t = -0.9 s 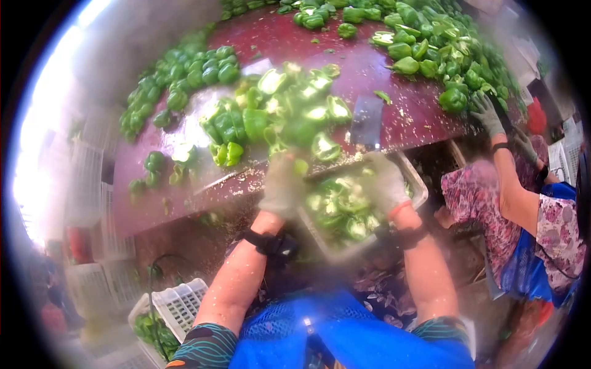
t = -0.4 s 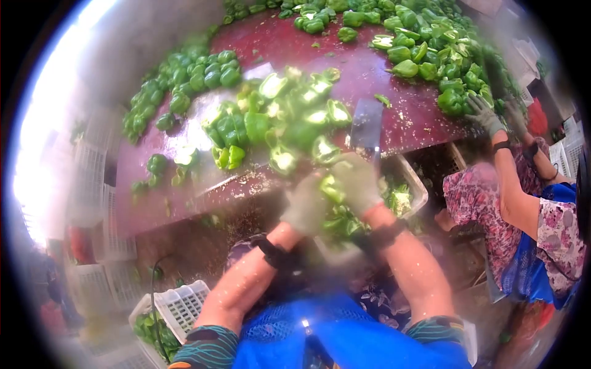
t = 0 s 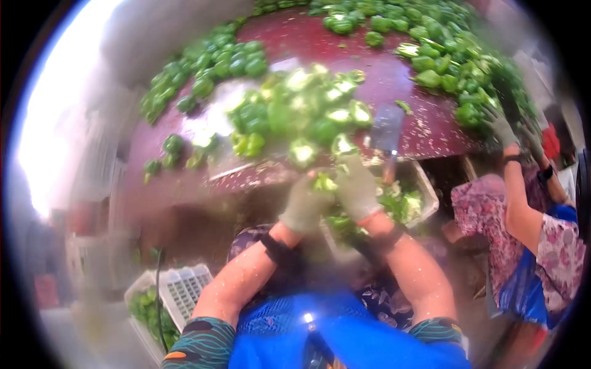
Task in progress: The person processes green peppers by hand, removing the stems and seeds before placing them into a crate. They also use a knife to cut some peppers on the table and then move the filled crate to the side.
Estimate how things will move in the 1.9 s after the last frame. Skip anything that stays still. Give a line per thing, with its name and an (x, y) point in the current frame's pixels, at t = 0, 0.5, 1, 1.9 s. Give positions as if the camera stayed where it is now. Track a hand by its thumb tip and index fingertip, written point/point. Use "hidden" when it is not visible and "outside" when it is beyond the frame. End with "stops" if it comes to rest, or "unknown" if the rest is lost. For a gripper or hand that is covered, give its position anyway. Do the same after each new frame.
green pepper piece: (323, 183) (139, 293) hidden hidden
left hand: (337, 202)/(337, 172) (150, 300)/(140, 289) (141, 312)/(137, 307) outside/(188, 366)
right hand: (325, 174)/(337, 166) (336, 175)/(334, 170) (343, 178)/(340, 175) (332, 190)/(330, 188)

